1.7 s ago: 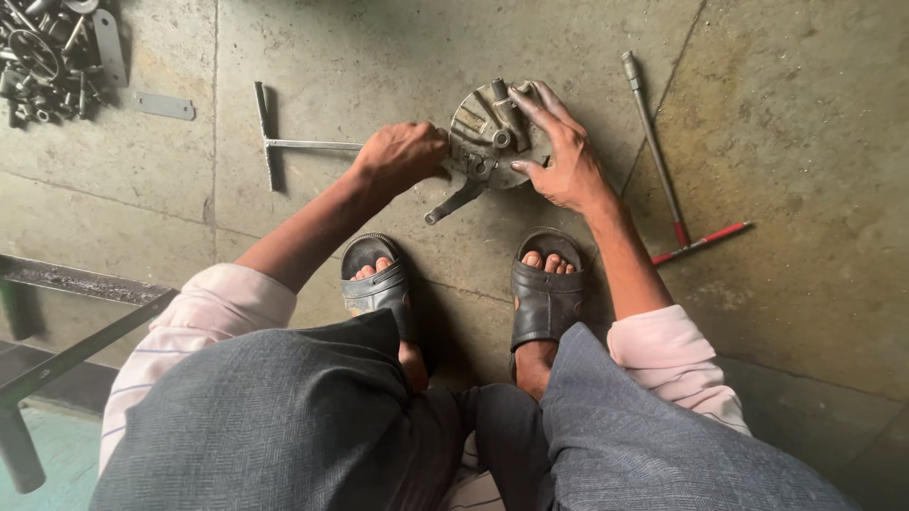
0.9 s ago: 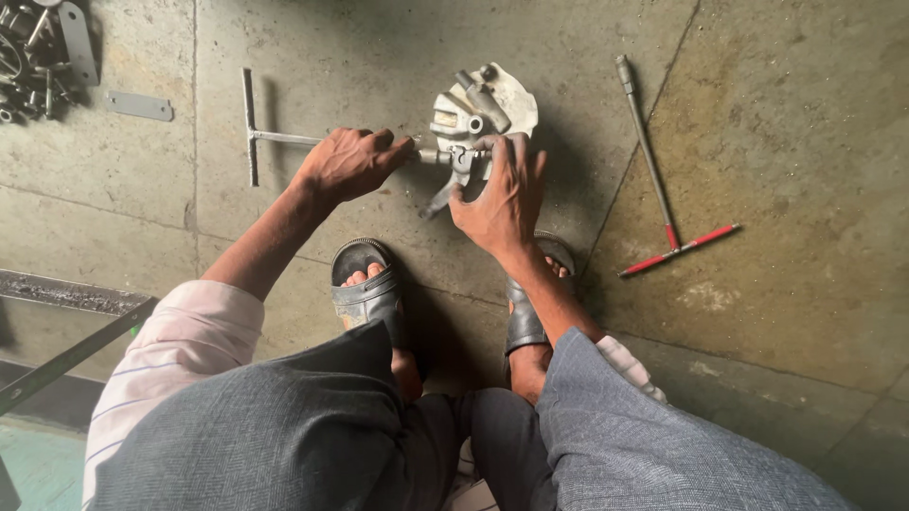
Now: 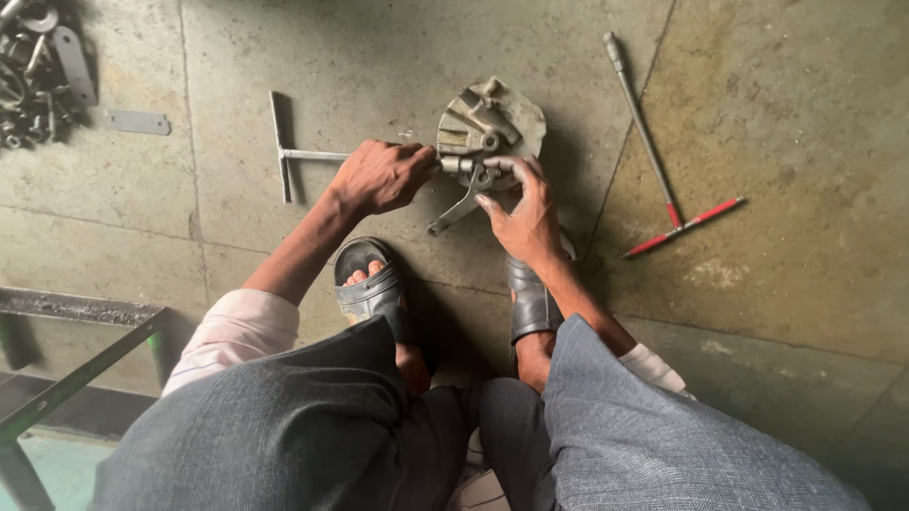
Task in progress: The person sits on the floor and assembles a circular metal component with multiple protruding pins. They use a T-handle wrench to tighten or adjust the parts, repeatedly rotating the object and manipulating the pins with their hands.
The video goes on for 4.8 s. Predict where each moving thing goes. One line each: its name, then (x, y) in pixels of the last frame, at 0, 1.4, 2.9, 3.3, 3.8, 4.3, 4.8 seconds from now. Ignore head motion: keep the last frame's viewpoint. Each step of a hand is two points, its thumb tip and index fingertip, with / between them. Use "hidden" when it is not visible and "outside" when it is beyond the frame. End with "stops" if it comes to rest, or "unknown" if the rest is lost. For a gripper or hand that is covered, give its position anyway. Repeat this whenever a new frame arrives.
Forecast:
circular metal brake plate with lever arm: (491, 133) (516, 188) stops
silver T-handle socket wrench: (361, 159) (376, 163) (379, 173) (378, 173) (379, 176) (377, 172) (377, 168)
red-handled T socket wrench: (643, 132) (643, 132) (626, 268) (611, 260) (616, 245) (622, 243) (608, 246)
left hand: (433, 170)/(426, 160) (454, 197)/(431, 189) (460, 198)/(442, 187) (455, 199)/(436, 189) (456, 202)/(438, 195) (442, 188)/(423, 196) (445, 190)/(431, 191)
right hand: (480, 198)/(486, 164) (546, 204)/(552, 195) (685, 299)/(682, 288) (675, 294)/(673, 284) (688, 266)/(680, 259) (701, 267)/(684, 246) (682, 251)/(684, 266)

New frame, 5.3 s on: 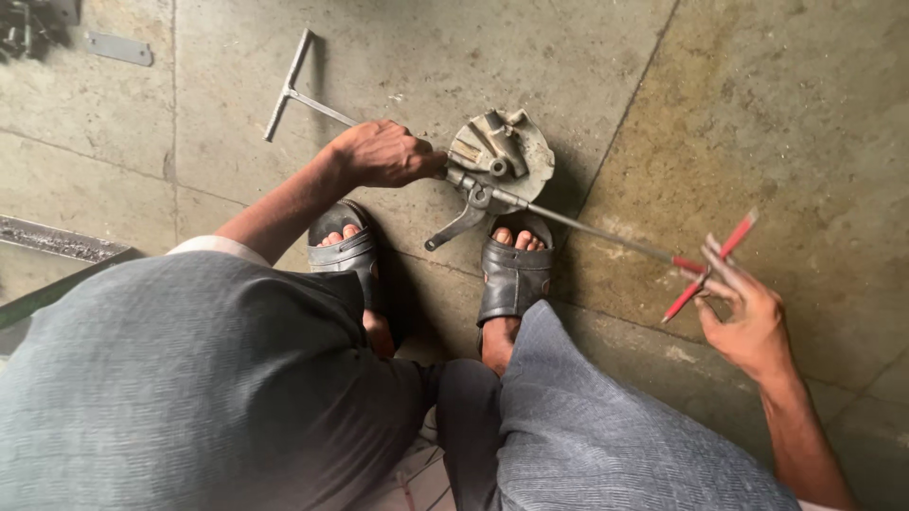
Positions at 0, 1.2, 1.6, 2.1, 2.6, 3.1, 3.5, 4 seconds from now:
silver T-handle socket wrench: (366, 131) (390, 127) (381, 128) (387, 127) (378, 128) (393, 127) (395, 132) (403, 129)
red-handled T socket wrench: (596, 233) (616, 231) (601, 225) (612, 241) (614, 227) (625, 241) (619, 255) (626, 238)
left hand: (438, 165)/(437, 157) (450, 160)/(466, 152) (450, 164)/(465, 155) (446, 153)/(464, 148) (446, 163)/(459, 151) (442, 162)/(465, 154) (450, 162)/(465, 157) (459, 165)/(457, 151)
right hand: (696, 302)/(719, 240) (718, 238)/(700, 232) (682, 294)/(734, 230) (693, 289)/(702, 262) (726, 277)/(688, 250) (718, 272)/(702, 253) (724, 267)/(700, 235) (853, 303)/(848, 232)

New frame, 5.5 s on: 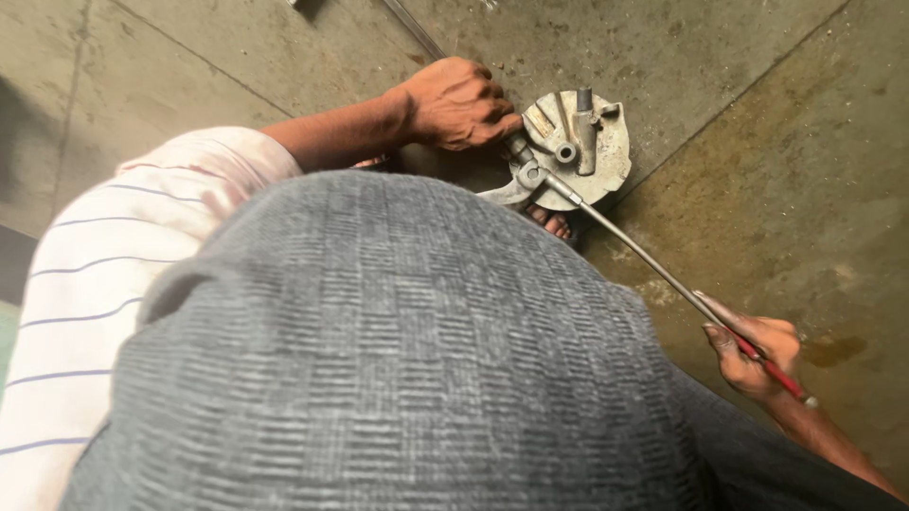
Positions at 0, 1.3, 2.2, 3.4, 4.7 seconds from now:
circular metal brake plate with lever arm: (572, 149) (572, 149) (588, 148) (587, 152) (613, 126)
silver T-handle socket wrench: (432, 50) (426, 11) outside stops
red-handled T socket wrench: (653, 267) (690, 172) (698, 160) stops
left hand: (503, 126)/(492, 115) (496, 123)/(522, 109) (511, 176)/(542, 160) (517, 211)/(513, 210) (558, 177)/(592, 72)
right hand: (709, 323)/(711, 293) (726, 243)/(726, 235) (558, 190)/(569, 181) (562, 190)/(576, 182) (584, 150)/(601, 113)

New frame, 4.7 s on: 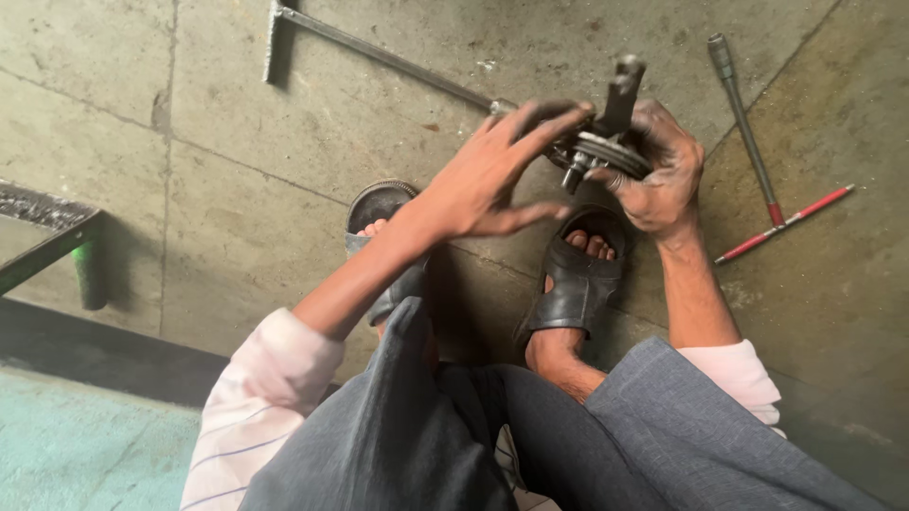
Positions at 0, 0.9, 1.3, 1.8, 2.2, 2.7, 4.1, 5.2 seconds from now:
circular metal brake plate with lever arm: (608, 150) (592, 158) (583, 166) (588, 154) (585, 158) (597, 151) (590, 106) (591, 99)
left hand: (562, 208)/(574, 97) (572, 219)/(573, 108) (594, 223)/(575, 125) (576, 160)/(565, 125) (561, 137)/(562, 125) (572, 135)/(573, 121) (534, 167)/(551, 129) (548, 164)/(543, 116)
right hand: (586, 172)/(600, 125) (553, 199)/(605, 127) (559, 205)/(596, 143) (553, 181)/(599, 134) (566, 185)/(590, 137) (568, 175)/(601, 144) (601, 166)/(606, 141) (647, 135)/(647, 131)

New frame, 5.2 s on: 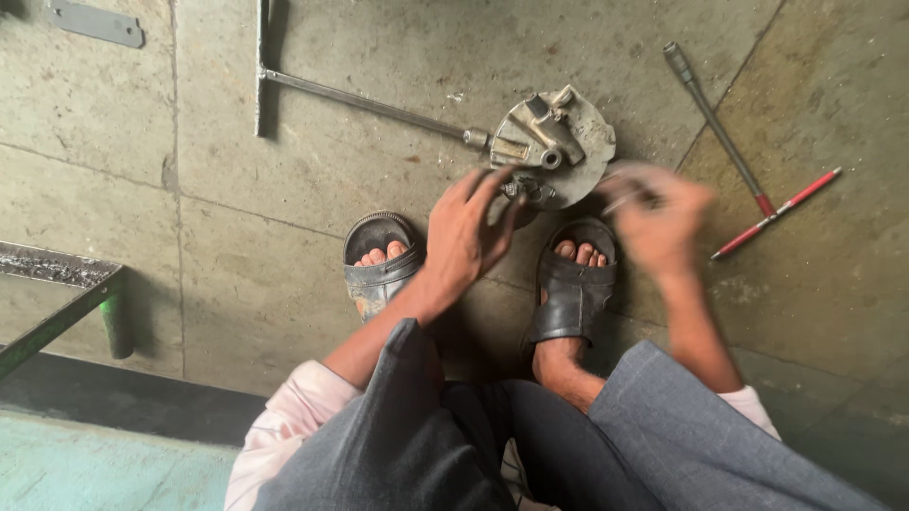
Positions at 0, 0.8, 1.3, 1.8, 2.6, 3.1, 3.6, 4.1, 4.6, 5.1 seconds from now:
circular metal brake plate with lever arm: (552, 149) (546, 160) (589, 57) (589, 54) (585, 54) (586, 51) (574, 55) (583, 43) stops
red-handled T socket wrench: (720, 132) (732, 170) (702, 263) (657, 232) (670, 208) (680, 210) (686, 197) (679, 211) (683, 211) (687, 207)
left hand: (523, 206)/(513, 165) (553, 234)/(503, 185) (577, 139)/(533, 67) (560, 134)/(517, 59) (564, 124)/(518, 56) (564, 126)/(516, 53) (558, 123)/(522, 59) (555, 122)/(534, 58) (556, 131)/(532, 54) (547, 134)/(537, 63)
right hand: (614, 173)/(614, 169) (778, 220)/(751, 217) (730, 400)/(698, 303) (727, 324)/(719, 294) (752, 298)/(728, 271) (767, 300)/(743, 273) (781, 290)/(754, 260) (778, 306)/(754, 277) (782, 308)/(754, 275) (806, 297)/(755, 281)

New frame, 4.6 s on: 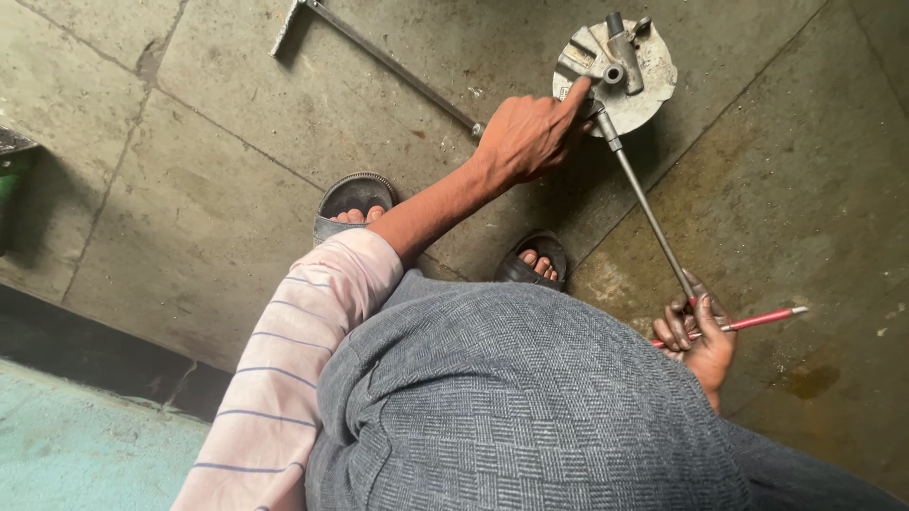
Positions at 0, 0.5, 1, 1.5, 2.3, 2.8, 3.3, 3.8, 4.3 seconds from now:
circular metal brake plate with lever arm: (615, 75) (617, 80) (615, 83) (612, 81) (613, 76) (613, 84) (610, 80) (609, 89) (599, 100)
red-handled T socket wrench: (652, 217) (656, 214) (653, 213) (642, 213) (677, 193) (670, 203) (670, 198) (665, 243) (652, 198)
left hand: (570, 139)/(579, 71) (563, 139)/(582, 78) (558, 120)/(579, 84) (559, 107)/(568, 81) (561, 117)/(565, 69) (557, 116)/(563, 82) (562, 118)/(566, 80) (536, 116)/(570, 92) (539, 148)/(564, 114)
right hand: (705, 298)/(689, 273) (723, 289)/(690, 277) (696, 299)/(682, 276) (672, 295)/(675, 257) (755, 270)/(772, 224) (782, 311)/(821, 268) (733, 291)/(733, 309) (676, 329)/(689, 334) (693, 256)/(723, 252)

